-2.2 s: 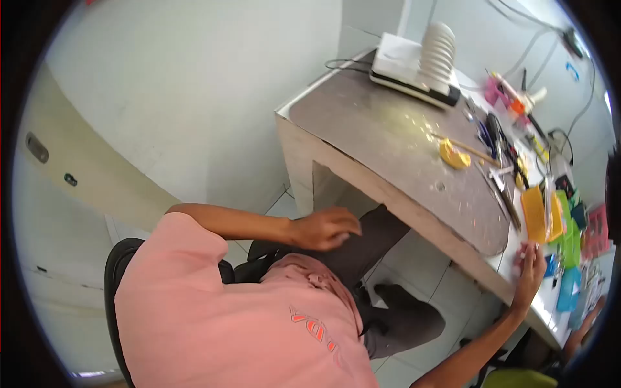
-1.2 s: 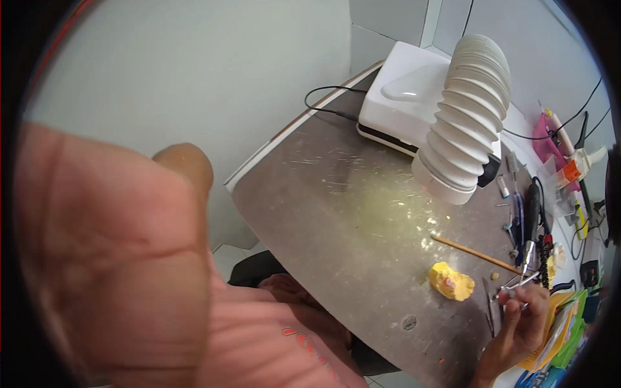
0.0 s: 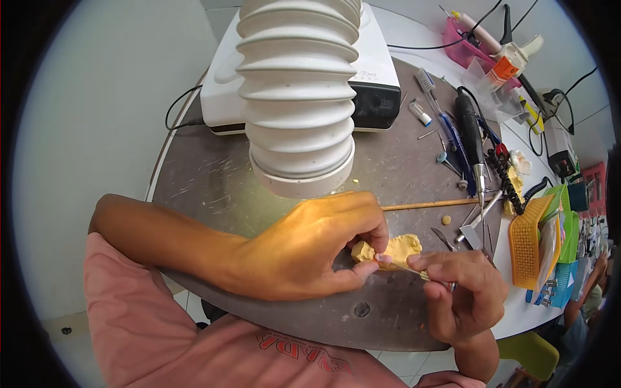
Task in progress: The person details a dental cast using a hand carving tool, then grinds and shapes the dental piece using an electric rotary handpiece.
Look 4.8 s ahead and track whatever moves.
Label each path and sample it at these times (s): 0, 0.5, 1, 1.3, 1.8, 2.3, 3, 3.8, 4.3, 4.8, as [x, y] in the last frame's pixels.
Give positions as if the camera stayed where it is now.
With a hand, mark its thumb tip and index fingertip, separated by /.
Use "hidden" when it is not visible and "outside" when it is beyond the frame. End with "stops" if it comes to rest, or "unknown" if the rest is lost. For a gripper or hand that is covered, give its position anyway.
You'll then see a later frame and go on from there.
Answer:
small metal screwdriver tool: [419, 274] [409, 271] [405, 271] [408, 266] [398, 271] [410, 276] [402, 274] [398, 271] [403, 268] [397, 269]
left hand: [366, 267]/[375, 249] [365, 272]/[375, 251] [366, 266]/[373, 251] [368, 267]/[375, 252] [366, 266]/[375, 251] [360, 269]/[367, 259] [360, 269]/[369, 253] stops
right hand: [411, 277]/[427, 266] [399, 275]/[417, 259] [397, 276]/[406, 260] [403, 273]/[412, 257] [407, 282]/[410, 269] [401, 283]/[413, 263] [398, 285]/[412, 257] [400, 282]/[409, 271] [401, 274]/[433, 265] [401, 282]/[419, 276]

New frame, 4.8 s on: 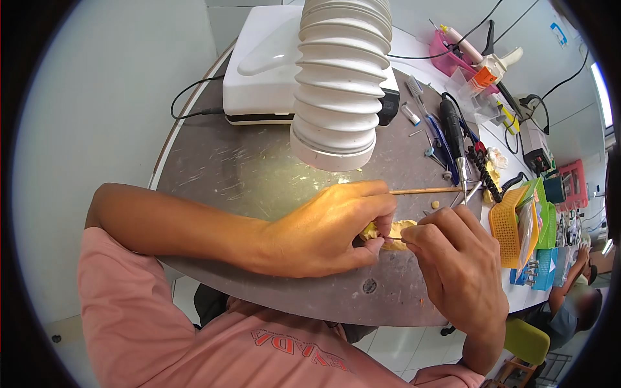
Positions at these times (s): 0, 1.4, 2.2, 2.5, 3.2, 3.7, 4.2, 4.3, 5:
small metal screwdriver tool: [403, 240] [407, 243] [409, 245] [424, 249] [401, 246] [408, 248] [407, 246] [407, 247] [394, 245]
right hand: [406, 251]/[422, 243] [397, 254]/[421, 245] [400, 255]/[424, 248] [425, 253]/[442, 241] [410, 252]/[417, 240] [399, 259]/[426, 250] [397, 259]/[418, 234] [391, 261]/[419, 229] [405, 254]/[414, 247]

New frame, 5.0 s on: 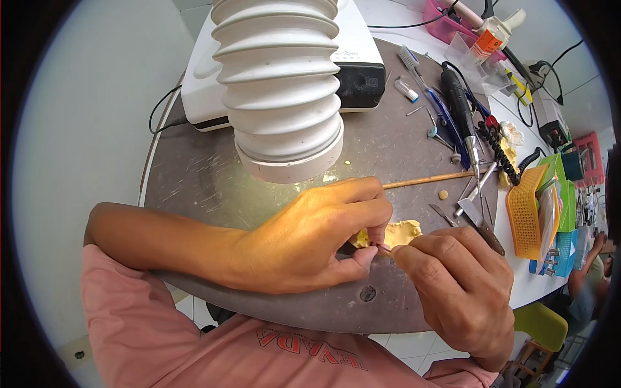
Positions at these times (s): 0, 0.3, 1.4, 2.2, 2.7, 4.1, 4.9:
small metal screwdriver tool: [391, 251] [452, 232] hidden hidden [414, 224] stops
yellow dental cast: [388, 237] [388, 238] [383, 236] [385, 235] [389, 237] [372, 239] [372, 239]
small pink dental piece: [381, 248] [380, 249] [380, 245] [394, 237] [418, 253] [365, 179] [370, 179]
black electric rotary handpiece: [459, 111] [459, 111] [459, 111] [459, 111] [459, 111] [559, 106] [424, 280]
left hand: [365, 251]/[368, 240] [361, 253]/[365, 240] [364, 251]/[372, 233] [368, 249]/[378, 227] [363, 244]/[381, 222] [344, 176]/[373, 166] [362, 187]/[378, 170]
right hand: [403, 264]/[411, 258] [471, 248]/[468, 230] [388, 259]/[395, 241] [399, 241]/[403, 231] [422, 261]/[430, 249] [526, 133]/[507, 159] [383, 226]/[402, 211]

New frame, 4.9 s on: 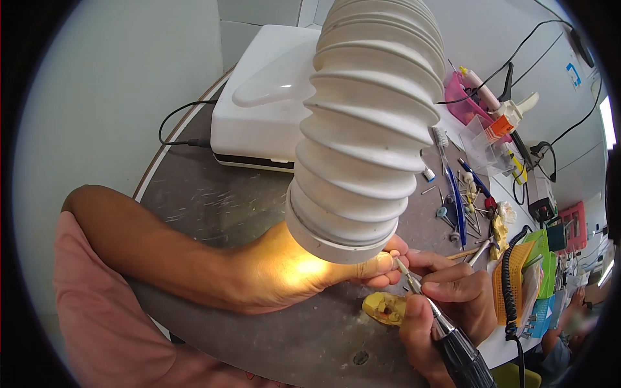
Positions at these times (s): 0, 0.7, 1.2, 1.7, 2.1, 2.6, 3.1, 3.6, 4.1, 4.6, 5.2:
small pink dental piece: [395, 255] [394, 258] [393, 258] [394, 259] [393, 258] [393, 257] [396, 270] [393, 271] [394, 276] stops
black electric rotary handpiece: [454, 347] [445, 353] [445, 355] [439, 354] [440, 356] [456, 366] [464, 359] [462, 356] [448, 354] [442, 354] [440, 353]
left hand: [389, 262]/[400, 246] [397, 263]/[402, 256] [391, 261]/[400, 252] [394, 268]/[403, 255] [389, 263]/[397, 250] [395, 262]/[400, 251] [394, 277]/[398, 264] [388, 278]/[391, 264] stops
right hand: [404, 299]/[428, 289] [393, 305]/[421, 292] [395, 305]/[422, 295] [391, 301]/[417, 293] [394, 307]/[421, 298] [419, 317]/[445, 304] [425, 309]/[456, 293] [418, 317]/[444, 295] [405, 322]/[431, 304] [399, 320]/[424, 305] [393, 322]/[420, 307]

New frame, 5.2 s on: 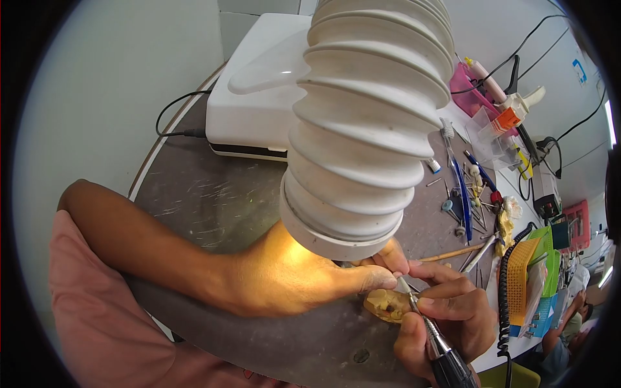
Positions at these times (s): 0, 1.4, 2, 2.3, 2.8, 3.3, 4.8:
black electric rotary handpiece: [444, 359] [447, 358] [445, 358] [445, 358] [442, 359] [441, 358] [480, 360]
right hand: [396, 322]/[424, 306] [399, 316]/[426, 303] [402, 316]/[424, 308] [399, 322]/[426, 304] [396, 323]/[423, 307] [396, 318]/[422, 304] [427, 326]/[457, 310]

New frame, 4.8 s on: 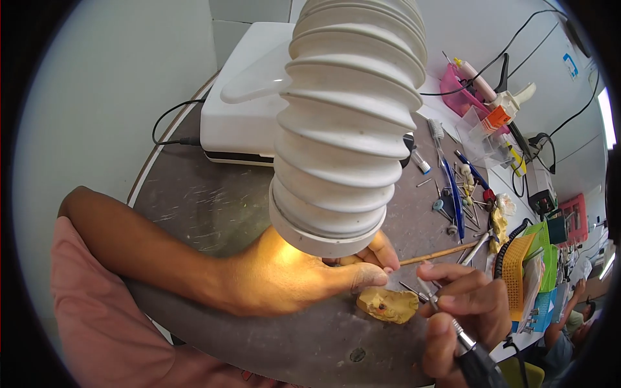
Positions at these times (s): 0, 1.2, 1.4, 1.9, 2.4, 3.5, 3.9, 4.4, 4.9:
small metal screwdriver tool: [415, 293] [415, 293] [415, 293] [415, 293] hidden [421, 294] [451, 300] [426, 320] [410, 319]
small pink dental piece: [387, 271] [394, 272] [399, 277] [402, 310] [386, 313] [383, 319] stops
black electric rotary handpiece: [472, 355] [477, 235] [465, 237] stops
left hand: [378, 281]/[386, 263] [393, 268]/[397, 258] [394, 272]/[399, 261] [372, 322]/[400, 271] [367, 321]/[397, 292] [360, 324]/[383, 311] [363, 322]/[380, 310] [359, 317]/[375, 305] [356, 317]/[375, 303]
right hand: [417, 322]/[447, 306] [476, 252]/[498, 240] [393, 293]/[417, 275] [407, 313]/[414, 305] [396, 324]/[401, 313] [431, 300]/[443, 287] [442, 308]/[455, 298] [409, 327]/[433, 312] [398, 323]/[420, 312]

